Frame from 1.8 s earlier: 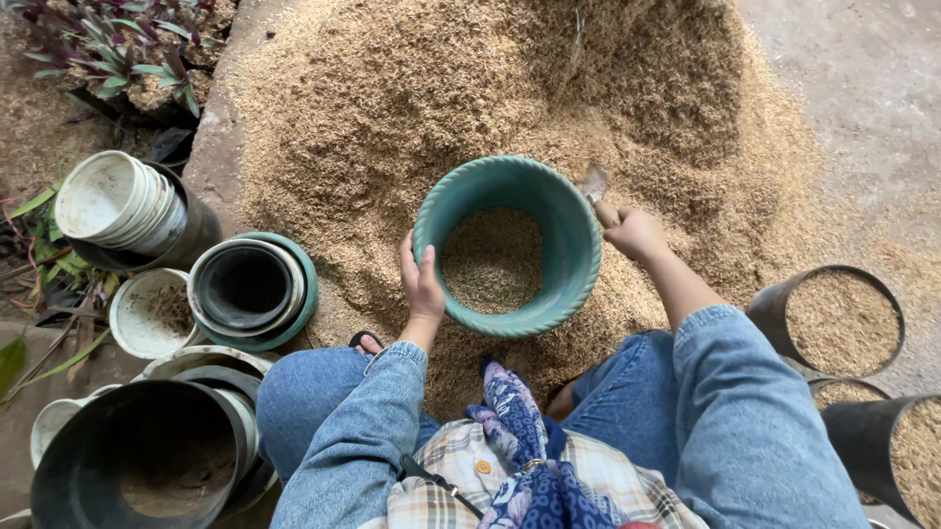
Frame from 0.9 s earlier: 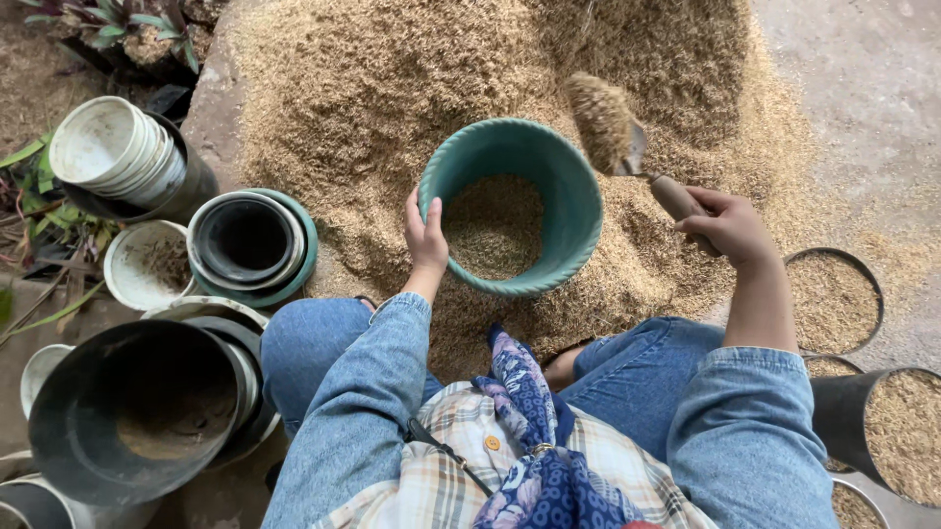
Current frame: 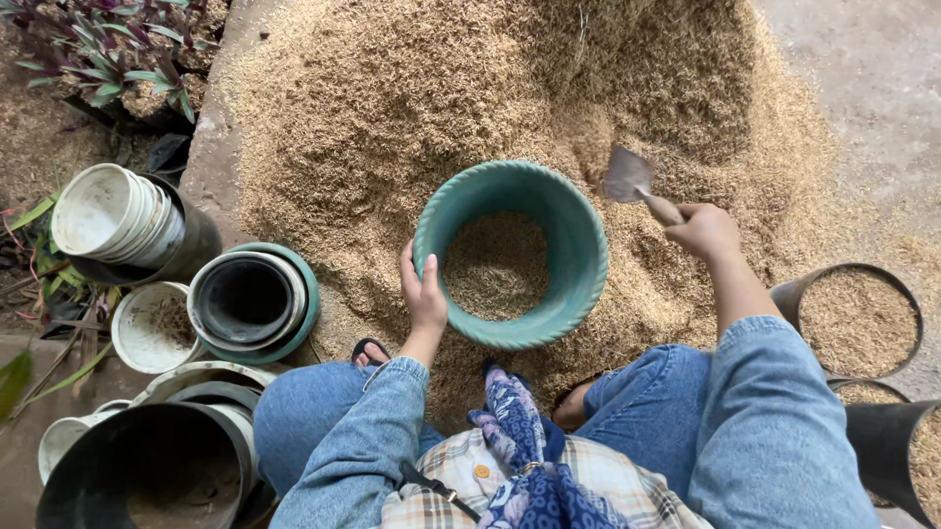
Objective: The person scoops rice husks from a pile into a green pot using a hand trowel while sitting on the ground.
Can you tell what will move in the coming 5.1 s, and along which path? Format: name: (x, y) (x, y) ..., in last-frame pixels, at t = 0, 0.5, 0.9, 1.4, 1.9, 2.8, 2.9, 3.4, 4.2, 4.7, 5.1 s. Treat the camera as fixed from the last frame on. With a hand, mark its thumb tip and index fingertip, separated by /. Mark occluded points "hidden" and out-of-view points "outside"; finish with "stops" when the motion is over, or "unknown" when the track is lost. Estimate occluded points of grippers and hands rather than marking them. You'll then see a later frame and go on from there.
metal hand trowel with wooden handle: (637, 185) (615, 177) (633, 191) (645, 188) (601, 203) (652, 204) (624, 219) (544, 263) (681, 167) (623, 218) (634, 204)
right hand: (656, 236)/(663, 214) (636, 226)/(637, 207) (687, 258)/(679, 224) (702, 260)/(704, 226) (620, 251)/(624, 240) (693, 263)/(694, 238) (670, 280)/(673, 255) (598, 283)/(580, 268) (721, 235)/(726, 215) (654, 252)/(657, 244) (658, 239)/(664, 221)

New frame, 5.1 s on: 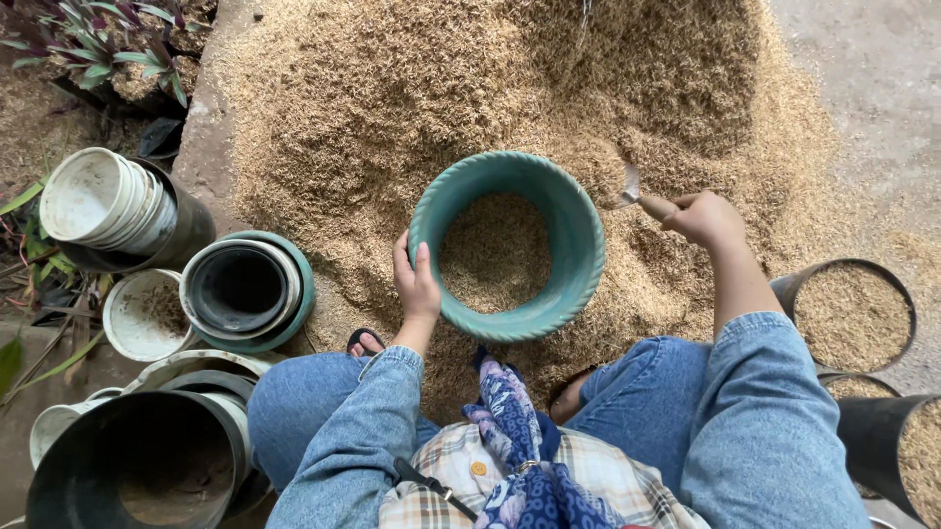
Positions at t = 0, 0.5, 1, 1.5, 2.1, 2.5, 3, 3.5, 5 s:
metal hand trowel with wooden handle: (634, 193) (646, 196) (552, 205) (661, 171) (610, 182) (600, 182) (654, 176) (551, 201) (596, 178)
right hand: (657, 228)/(663, 210) (701, 258)/(697, 230) (590, 236)/(604, 225) (719, 245)/(725, 205) (640, 216)/(647, 211) (619, 213)/(625, 204) (693, 238)/(693, 222) (608, 240)/(595, 222) (616, 201)/(622, 211)

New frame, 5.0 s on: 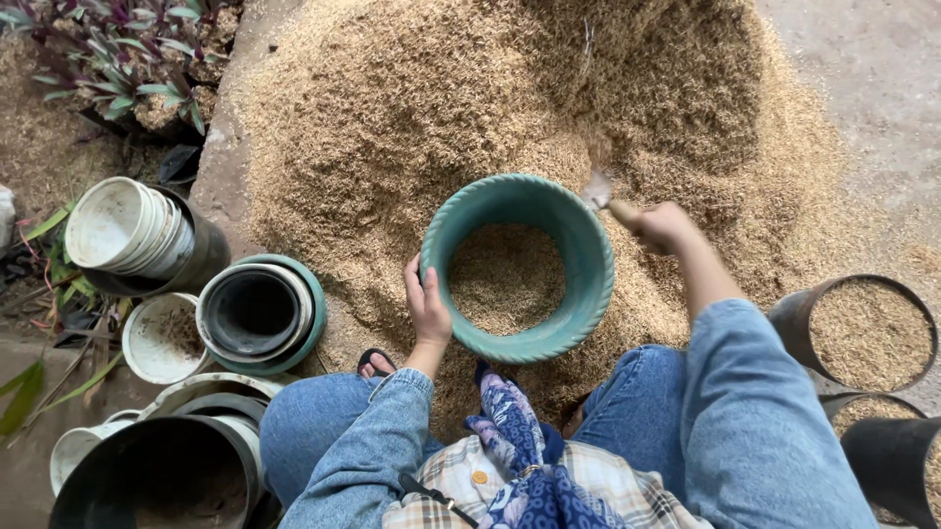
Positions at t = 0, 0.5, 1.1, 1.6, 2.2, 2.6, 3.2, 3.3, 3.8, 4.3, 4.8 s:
metal hand trowel with wooden handle: (603, 198) (640, 188) (578, 237) (559, 281) (680, 266) (614, 235) (656, 227) (664, 224) (557, 269) (541, 264) (556, 244)
right hand: (623, 221)/(629, 230) (678, 239)/(677, 218) (636, 293)/(631, 255) (622, 295)/(608, 283) (691, 271)/(729, 292) (609, 242)/(620, 261) (708, 275)/(703, 249) (718, 284)/(711, 248) (608, 319)/(599, 277) (602, 296)/(574, 263) (603, 275)/(587, 257)

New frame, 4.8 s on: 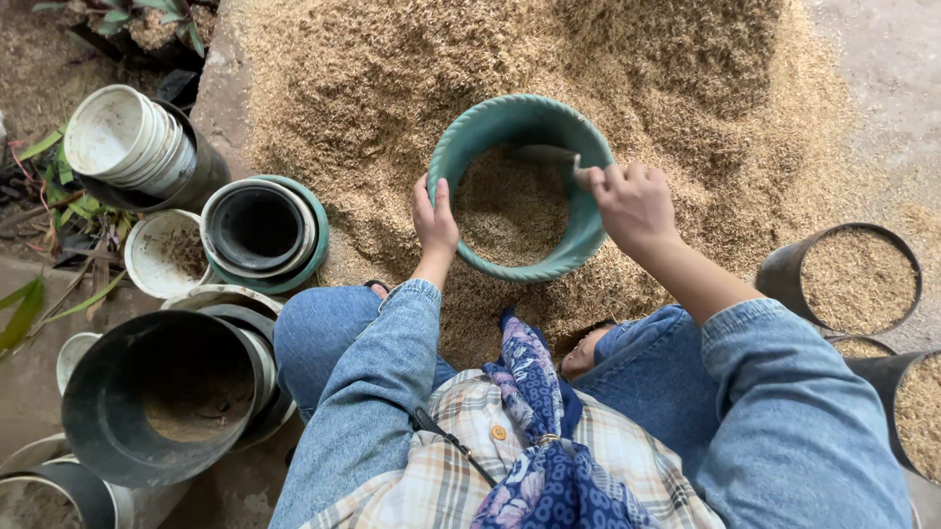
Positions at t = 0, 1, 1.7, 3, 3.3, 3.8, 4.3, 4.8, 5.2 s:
metal hand trowel with wooden handle: (566, 162) (620, 171) (660, 156) (582, 161) (563, 171) (700, 138) (638, 156) (641, 162) (683, 145)
left hand: (440, 181)/(431, 174) (435, 187)/(430, 178) (432, 184)/(428, 175) (442, 187)/(433, 176) (438, 183)/(432, 173) (434, 189)/(428, 182) (431, 195)/(427, 183) (434, 191)/(422, 178) (421, 191)/(423, 185)
right hand: (611, 194)/(597, 176) (629, 193)/(630, 196) (705, 203)/(703, 180) (647, 206)/(626, 171) (611, 193)/(600, 182) (728, 193)/(733, 179) (665, 185)/(670, 173) (673, 179)/(675, 173) (719, 204)/(721, 180)

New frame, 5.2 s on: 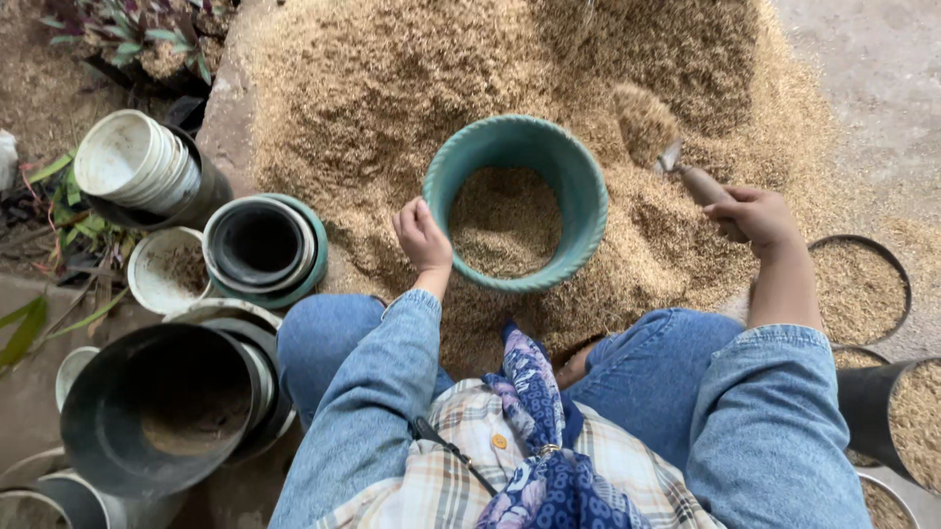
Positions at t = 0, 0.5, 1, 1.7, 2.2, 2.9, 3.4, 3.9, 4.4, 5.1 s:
metal hand trowel with wooden handle: (670, 159) (591, 192) (569, 188) (645, 164) (636, 153) (615, 175) (634, 169) (651, 180) (568, 192) (572, 201)
left hand: (419, 205)/(421, 199) (488, 299)/(427, 207) (490, 284)/(421, 212) (478, 287)/(412, 205) (486, 295)/(428, 205) (485, 288)/(429, 201) (477, 283)/(421, 195) (480, 282)/(415, 201) (485, 282)/(422, 198) (479, 233)/(422, 196)
right hand: (707, 214)/(709, 191) (624, 256)/(632, 221) (615, 226)/(606, 207) (700, 240)/(710, 199) (667, 187)/(675, 176) (635, 206)/(645, 205) (664, 221)/(665, 201) (681, 246)/(677, 227) (602, 239)/(603, 202) (638, 248)/(624, 216)

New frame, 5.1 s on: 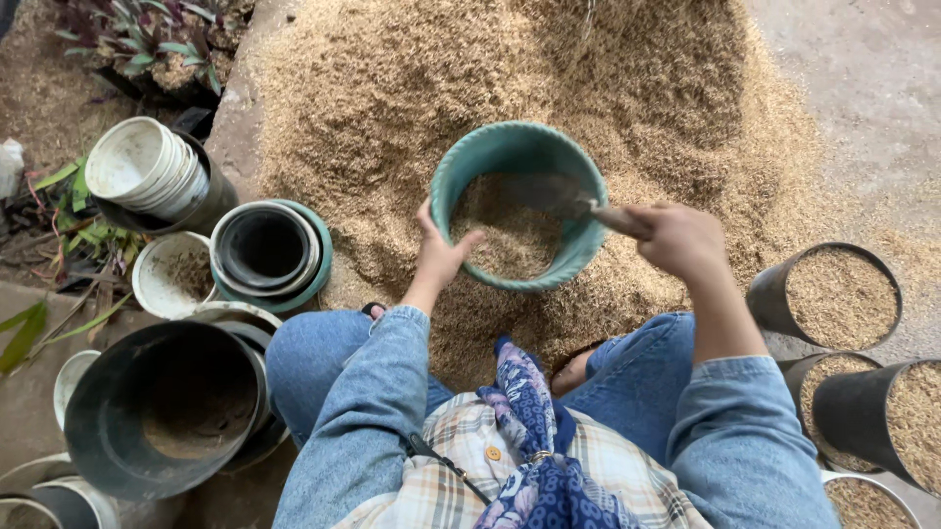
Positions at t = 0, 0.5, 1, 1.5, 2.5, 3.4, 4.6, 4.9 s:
metal hand trowel with wooden handle: (576, 203) (654, 243) (623, 206) (646, 186) (650, 188) (568, 185) (694, 148) (655, 185)
left hand: (486, 233)/(431, 197) (464, 212)/(431, 200) (451, 209)/(427, 199) stops
right hand: (642, 248)/(627, 217) (696, 263)/(694, 251) (627, 224)/(631, 209) (685, 228)/(678, 201) (696, 237)/(697, 210) (625, 221)/(600, 202) (733, 222)/(740, 208) (682, 224)/(684, 212)

